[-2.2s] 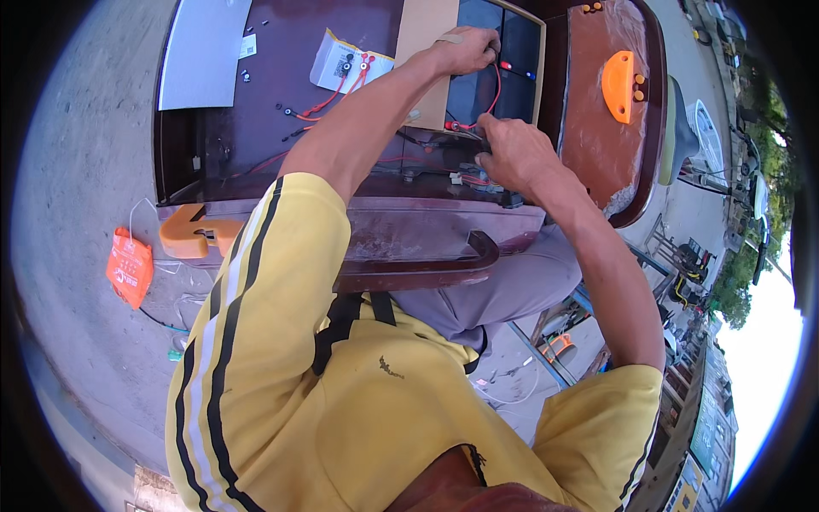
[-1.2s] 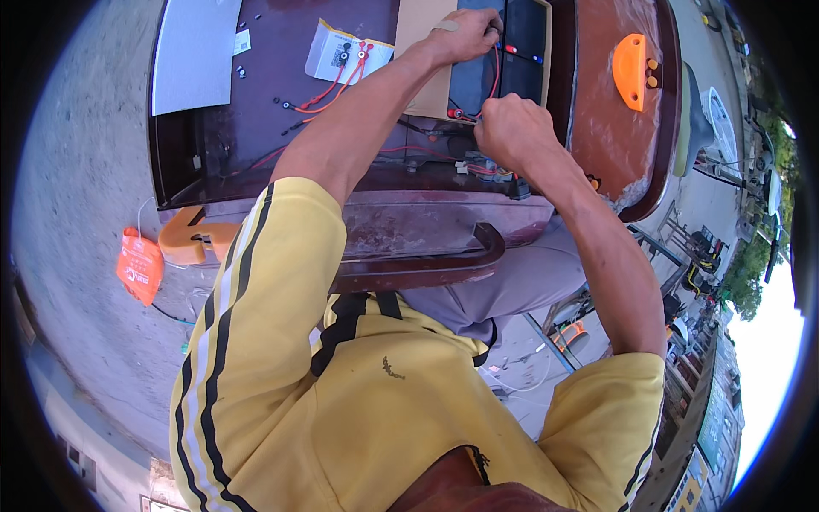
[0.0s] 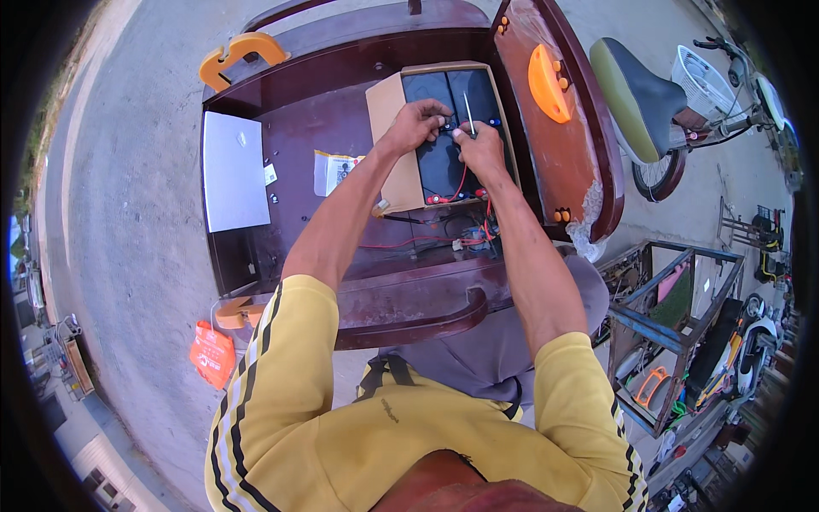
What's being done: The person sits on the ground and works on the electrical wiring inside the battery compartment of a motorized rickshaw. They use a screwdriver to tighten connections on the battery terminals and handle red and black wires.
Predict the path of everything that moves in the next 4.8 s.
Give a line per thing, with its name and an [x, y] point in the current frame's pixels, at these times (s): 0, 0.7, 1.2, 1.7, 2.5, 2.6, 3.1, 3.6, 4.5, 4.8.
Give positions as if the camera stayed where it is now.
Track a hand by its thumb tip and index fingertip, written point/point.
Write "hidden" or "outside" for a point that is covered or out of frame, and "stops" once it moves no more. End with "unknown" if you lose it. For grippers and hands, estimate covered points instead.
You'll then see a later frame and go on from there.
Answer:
black-handled screwdriver: [470, 119] [468, 129] [475, 148] [466, 164] [484, 176] [487, 177] [490, 172] [489, 170] stops
short red jumper wire: [463, 173] [458, 185] [455, 194] stops
left hand: [441, 118]/[448, 114] [436, 143]/[439, 136] [437, 164]/[432, 149] [433, 185]/[431, 171] [276, 186]/[273, 186] [273, 192]/[273, 190] [269, 188]/[269, 185] [446, 163]/[460, 156] [444, 170]/[443, 162] [442, 174]/[444, 163]
right hand: [455, 131]/[461, 132] [453, 141]/[455, 144] [453, 155]/[454, 157] [450, 180]/[450, 181] [462, 185]/[461, 186] [464, 183]/[462, 185] stops

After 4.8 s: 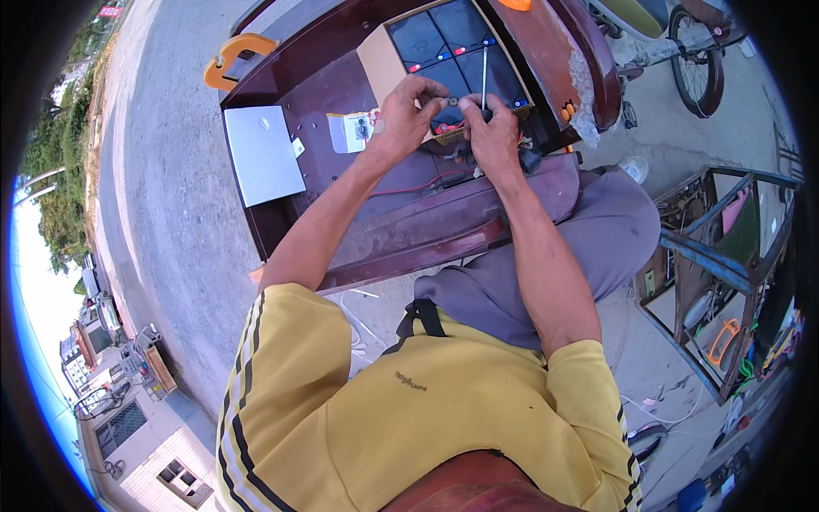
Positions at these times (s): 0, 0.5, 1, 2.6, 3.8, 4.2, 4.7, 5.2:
black-handled screwdriver: [484, 92] [483, 94] [476, 94] [463, 46] [440, 41] stops
short red jumper wire: [462, 124] [462, 124] [459, 124] [480, 93] stops
left hand: [442, 103]/[440, 93] [447, 107]/[446, 99] [447, 111]/[445, 105] [446, 64]/[450, 54] [444, 63]/[446, 52] [442, 59]/[447, 47] [445, 63]/[448, 53] [455, 66]/[450, 54]
right hand: [462, 102]/[462, 106] [460, 103]/[461, 106] [457, 106]/[461, 104] [466, 46]/[462, 34] [445, 36]/[436, 27] stops

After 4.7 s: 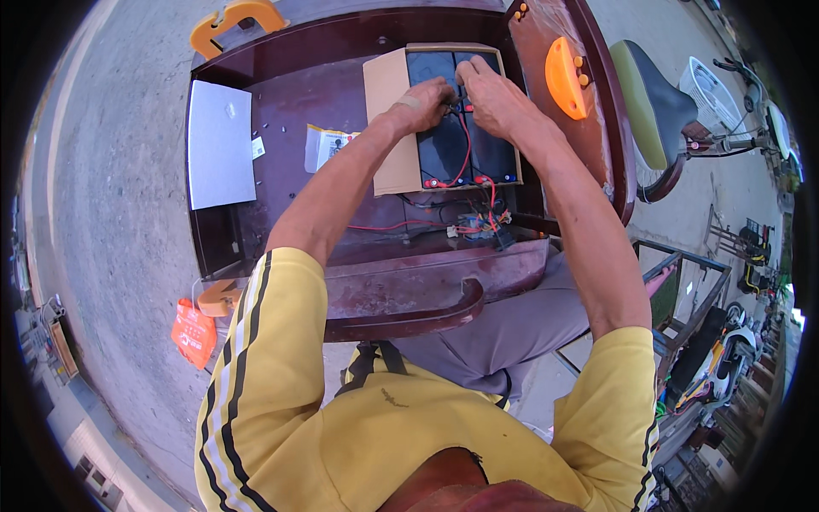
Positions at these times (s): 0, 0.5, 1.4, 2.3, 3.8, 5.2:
left hand: [443, 107]/[450, 99] [454, 115]/[451, 100] [461, 109]/[454, 95] stops
right hand: [470, 93]/[468, 80] [470, 89]/[465, 76] [461, 85]/[459, 71] [467, 89]/[464, 73] [468, 98]/[465, 78] [476, 101]/[485, 106]

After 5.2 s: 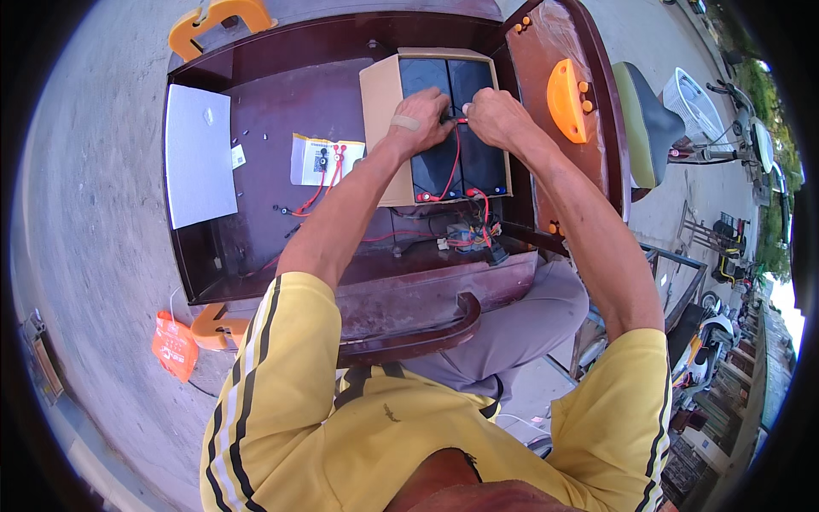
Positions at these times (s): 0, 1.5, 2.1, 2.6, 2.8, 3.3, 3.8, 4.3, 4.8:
black-handled screwdriver: [463, 115] [445, 117] [451, 117] [483, 218] [481, 212] [485, 217] [497, 500] outside outside
left hand: [451, 121]/[441, 113] [430, 105]/[439, 100] [432, 100]/[437, 96] [430, 110]/[436, 105] [428, 110]/[430, 103] [427, 104]/[424, 97] [345, 129]/[344, 121] [292, 189]/[292, 183] [282, 179]/[280, 180]
right hand: [470, 113]/[478, 118] [465, 109]/[462, 99] [467, 113]/[466, 103] [482, 232]/[492, 219] [481, 230]/[490, 217] [487, 234]/[494, 220] [494, 475]/[521, 502] outside outside

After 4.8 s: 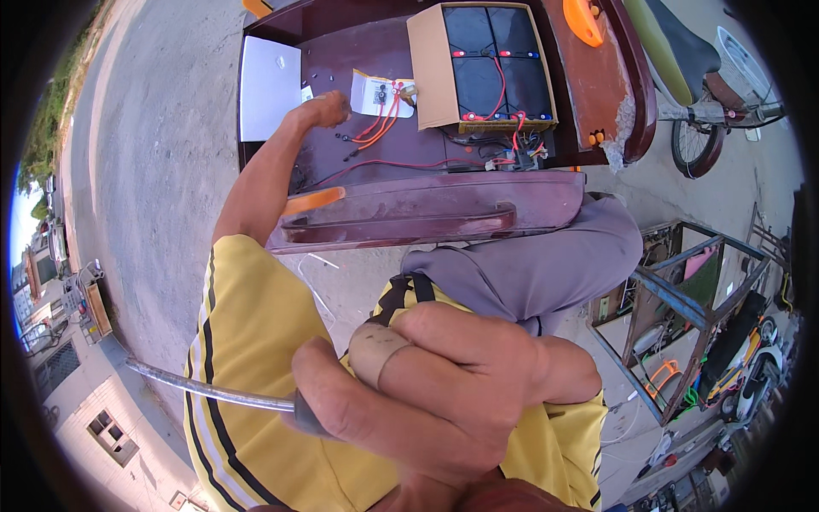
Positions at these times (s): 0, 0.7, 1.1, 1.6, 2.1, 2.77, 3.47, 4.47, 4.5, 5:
black-handled screwdriver: [262, 402] [481, 119] [466, 125] [447, 124] [474, 116] [484, 119] [473, 120] [512, 122] stops
orange jumper wire: [380, 128] [386, 118] [385, 120] [346, 95] [360, 59] [370, 61] [425, 103] [482, 90] [489, 91] [489, 94]
left hand: [344, 114]/[343, 117] [379, 136]/[372, 130] [375, 140]/[365, 136] [332, 98]/[326, 89] [357, 65]/[359, 66] [383, 56]/[383, 58] [432, 86]/[439, 90] [411, 58]/[420, 55] [416, 65]/[423, 61] [426, 100]/[428, 98]
right hand: [285, 447]/[321, 340] [472, 138]/[481, 127] [458, 143]/[474, 134] [444, 141]/[457, 137] [464, 134]/[468, 143] [462, 133]/[458, 134] [449, 135]/[450, 124] [489, 126]/[478, 128] stops

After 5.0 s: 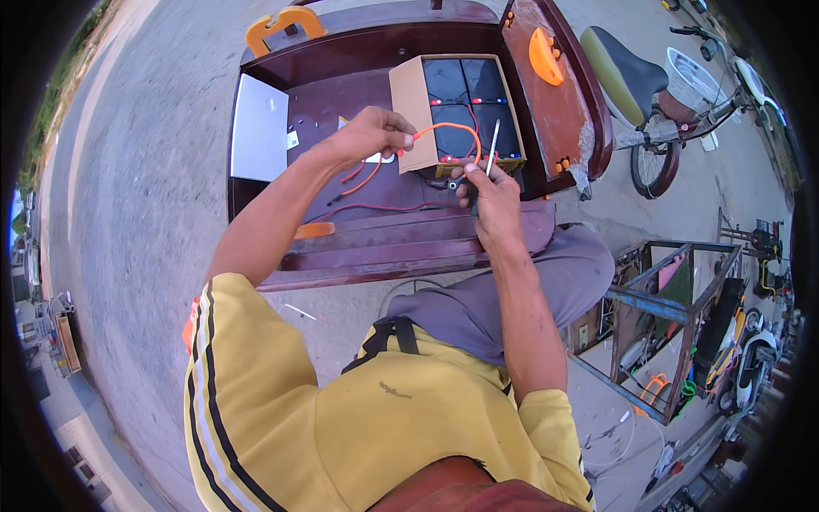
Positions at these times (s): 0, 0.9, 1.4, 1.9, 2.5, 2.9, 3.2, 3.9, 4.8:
black-handled screwdriver: [490, 161] [487, 157] [478, 149] [475, 154] [477, 183] [468, 187] [469, 186] [472, 175] [464, 182]
orange jumper wire: [471, 131] [464, 135] [463, 138] [460, 158] [464, 173] [458, 179] [460, 181] [465, 174] [456, 176]
left hand: [411, 141]/[412, 141] [401, 145]/[403, 146] [398, 154]/[399, 153] [416, 139]/[417, 141] [308, 112]/[308, 113] [314, 136]/[317, 126] [319, 112]/[319, 110] [424, 131]/[427, 124] [426, 146]/[427, 143]
right hand: [469, 164]/[461, 164] [467, 165]/[457, 161] [463, 161]/[464, 151] [462, 165]/[466, 157] [466, 188]/[473, 183] [462, 194]/[467, 190] [460, 193]/[466, 190] [466, 186]/[471, 180] [458, 192]/[466, 183]

